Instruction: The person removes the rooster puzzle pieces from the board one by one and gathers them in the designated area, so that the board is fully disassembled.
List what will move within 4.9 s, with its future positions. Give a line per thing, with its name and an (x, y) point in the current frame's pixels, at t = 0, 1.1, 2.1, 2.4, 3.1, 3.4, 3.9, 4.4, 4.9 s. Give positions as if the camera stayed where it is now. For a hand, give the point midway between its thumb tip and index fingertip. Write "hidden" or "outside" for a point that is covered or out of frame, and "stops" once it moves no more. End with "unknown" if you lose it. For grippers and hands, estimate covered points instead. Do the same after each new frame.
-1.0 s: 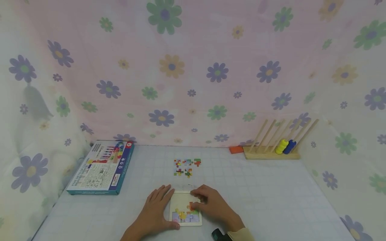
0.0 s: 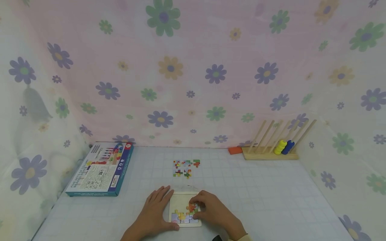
orange and green puzzle piece: (192, 208) (193, 199) (197, 171) stops
right hand: (193, 212) (195, 200) (201, 172) (201, 172) (201, 173) (201, 174) (201, 173) (194, 188) (180, 215)

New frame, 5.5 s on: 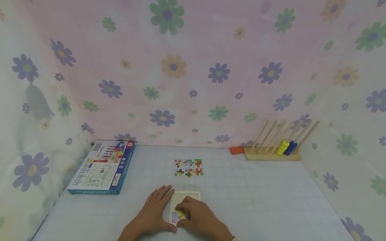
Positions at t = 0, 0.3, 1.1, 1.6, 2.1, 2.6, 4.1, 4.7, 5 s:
purple and yellow corner puzzle piece: (176, 217) (175, 217) (175, 216) (179, 187) (178, 182) stops
right hand: (179, 219) (179, 219) (179, 216) (183, 187) (182, 182) (182, 182) (182, 182) (185, 189) (184, 206)

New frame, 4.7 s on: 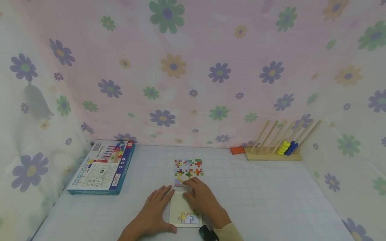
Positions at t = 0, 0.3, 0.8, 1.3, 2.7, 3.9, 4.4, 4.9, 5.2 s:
yellow and lilac edge puzzle piece: (184, 218) (184, 218) (184, 218) (186, 217) (186, 216) (189, 182) stops
right hand: (186, 190) (184, 206) (184, 223) (185, 223) (187, 219) (192, 184) stops

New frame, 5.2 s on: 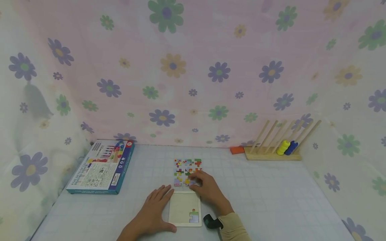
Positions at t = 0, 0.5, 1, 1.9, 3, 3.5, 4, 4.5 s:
right hand: (192, 183) (192, 183) (194, 181) (195, 211) (194, 218) stops

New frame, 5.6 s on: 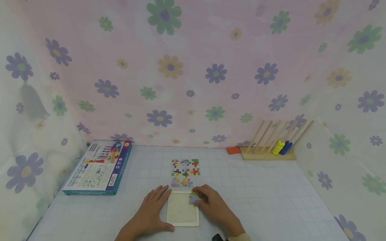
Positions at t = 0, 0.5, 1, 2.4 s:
lilac and green corner puzzle piece: (194, 197) (198, 181) stops
right hand: (196, 197) (201, 182) stops

